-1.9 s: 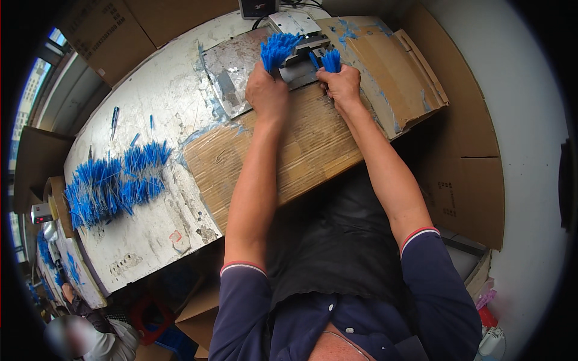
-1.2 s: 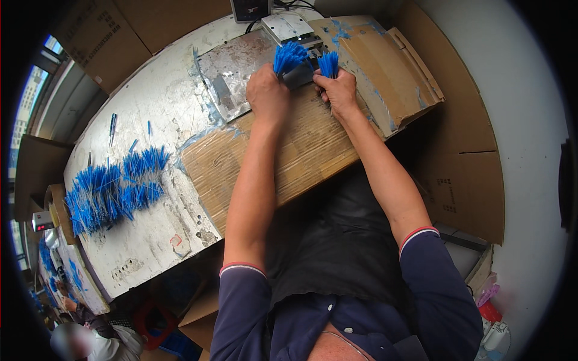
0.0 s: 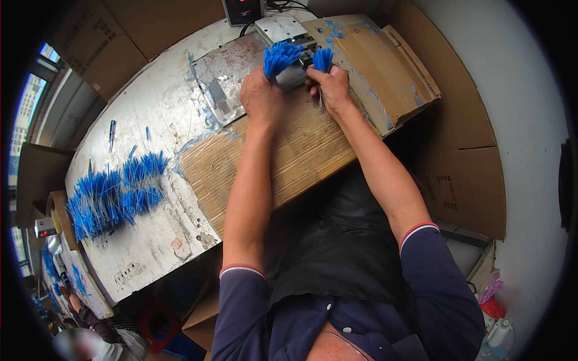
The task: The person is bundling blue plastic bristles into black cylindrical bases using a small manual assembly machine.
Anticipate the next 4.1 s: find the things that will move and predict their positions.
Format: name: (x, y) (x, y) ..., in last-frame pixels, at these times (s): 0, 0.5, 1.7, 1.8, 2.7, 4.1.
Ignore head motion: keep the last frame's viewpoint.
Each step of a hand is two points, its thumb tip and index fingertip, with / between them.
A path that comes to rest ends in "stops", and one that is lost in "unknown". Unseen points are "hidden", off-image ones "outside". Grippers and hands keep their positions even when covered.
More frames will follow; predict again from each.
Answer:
large bundle of blue bristles: (280, 59) (285, 59) (260, 55) (258, 56) (286, 58) (283, 57)

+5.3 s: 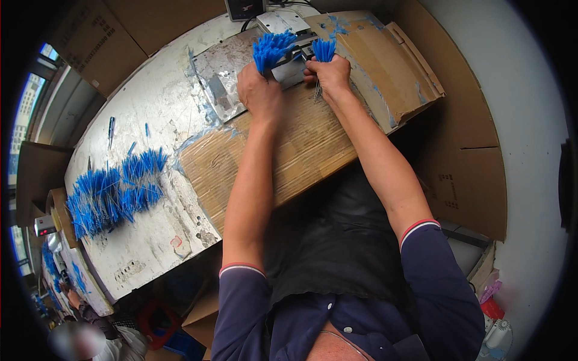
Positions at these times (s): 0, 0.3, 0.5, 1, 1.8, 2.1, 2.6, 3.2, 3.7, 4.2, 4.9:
large bundle of blue bristles: (270, 51) (283, 54) (285, 54) (282, 54) (275, 55) (265, 52) (254, 52) (282, 52) (289, 56) (261, 51) (281, 53)
small bundle of blue bristles: (323, 54) (326, 58) (328, 62) (329, 64) (307, 68) (320, 68) (324, 55) (328, 63) (330, 68) (320, 57) (326, 64)
left hand: (265, 69)/(264, 64) (275, 69)/(270, 66) (276, 70)/(273, 67) (273, 72)/(270, 69) (285, 66)/(287, 66) (274, 65)/(276, 65) (266, 62)/(267, 61) (276, 69)/(273, 62) (274, 72)/(273, 69) (266, 62)/(260, 62) (274, 70)/(274, 64)
right hand: (307, 62)/(312, 60) (313, 63)/(316, 62) (313, 66)/(317, 64) (316, 66)/(317, 65) (291, 77)/(294, 76) (299, 79)/(302, 77) (305, 63)/(310, 62) (312, 65)/(315, 65) (315, 73)/(317, 74) (305, 65)/(309, 66) (309, 69)/(313, 67)

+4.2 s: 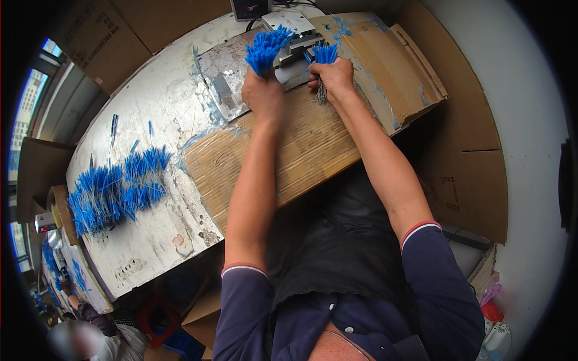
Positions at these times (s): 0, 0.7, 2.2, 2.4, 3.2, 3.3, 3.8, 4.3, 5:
large bundle of blue bristles: (266, 51) (286, 52) (288, 53) (292, 54) (273, 49) (276, 50) (289, 53) (294, 55) (266, 50)
left hand: (271, 62)/(265, 61) (278, 69)/(279, 64) (278, 70)/(277, 68) (278, 73)/(278, 70) (272, 67)/(270, 60) (273, 67)/(271, 61) (282, 70)/(280, 62) (279, 74)/(278, 70) (272, 62)/(266, 58)

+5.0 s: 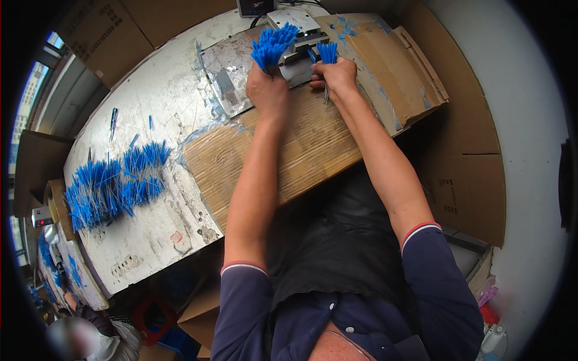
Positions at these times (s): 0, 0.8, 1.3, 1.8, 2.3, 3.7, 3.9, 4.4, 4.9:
large bundle of blue bristles: (271, 47) (291, 50) (298, 52) (278, 47) (277, 48) (295, 53) (281, 47) (266, 48) (289, 49)
small bundle of blue bristles: (328, 57) (328, 62) (334, 65) (329, 62) (328, 53) (333, 70) (338, 69) (331, 54) (334, 60)
left hand: (277, 59)/(270, 55) (281, 67)/(281, 66) (283, 69)/(282, 65) (275, 67)/(273, 64) (275, 67)/(272, 62) (281, 69)/(280, 65) (274, 70)/(275, 62) (273, 65)/(268, 60) (278, 70)/(277, 64)
right hand: (312, 65)/(318, 63) (319, 67)/(321, 65) (320, 69)/(325, 67) (314, 68)/(320, 66) (310, 56)/(319, 55) (319, 77)/(326, 74) (322, 74)/(328, 71) (313, 63)/(322, 61) (322, 64)/(324, 62)

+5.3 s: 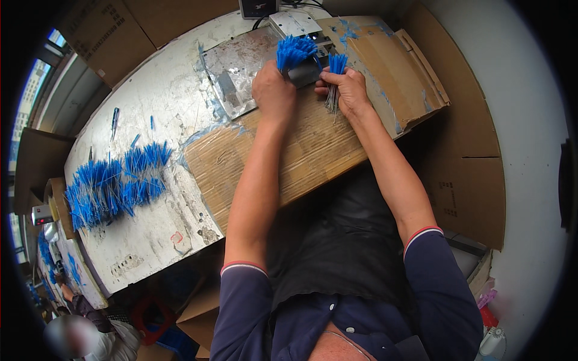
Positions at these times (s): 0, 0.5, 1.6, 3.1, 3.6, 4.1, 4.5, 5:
large bundle of blue bristles: (294, 52) (271, 48) (294, 51) (290, 52) (292, 50) (279, 48) (282, 49) (297, 52)
small bundle of blue bristles: (337, 68) (336, 62) (337, 67) (312, 75) (315, 76) (330, 61) (332, 61) (340, 67)
left hand: (282, 73)/(281, 69) (271, 66)/(268, 60) (281, 71)/(282, 68) (294, 64)/(288, 59) (295, 64)/(287, 55) (287, 61)/(279, 57) (284, 61)/(274, 52) (289, 68)/(284, 64)
right hand: (323, 73)/(328, 70) (319, 69)/(327, 66) (327, 70)/(328, 74) (307, 85)/(309, 83) (309, 86)/(310, 82) (319, 67)/(323, 67) (321, 66)/(323, 65) (322, 74)/(329, 71)

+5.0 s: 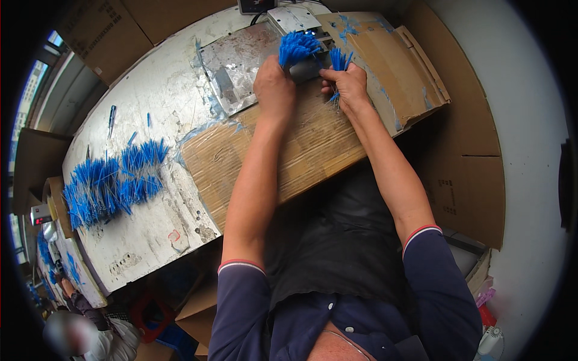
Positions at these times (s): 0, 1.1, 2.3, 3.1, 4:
large bundle of blue bristles: (296, 48) (290, 47) (278, 46) (296, 53) (272, 45)
small bundle of blue bristles: (340, 63) (331, 56) (330, 52) (333, 59) (338, 58)
left hand: (288, 64)/(283, 60) (281, 62)/(279, 53) (274, 65)/(274, 58) (282, 70)/(284, 68) (269, 62)/(267, 58)
right hand: (321, 70)/(329, 67) (319, 60)/(323, 59) (314, 61)/(321, 57) (321, 60)/(323, 59) (320, 63)/(327, 61)

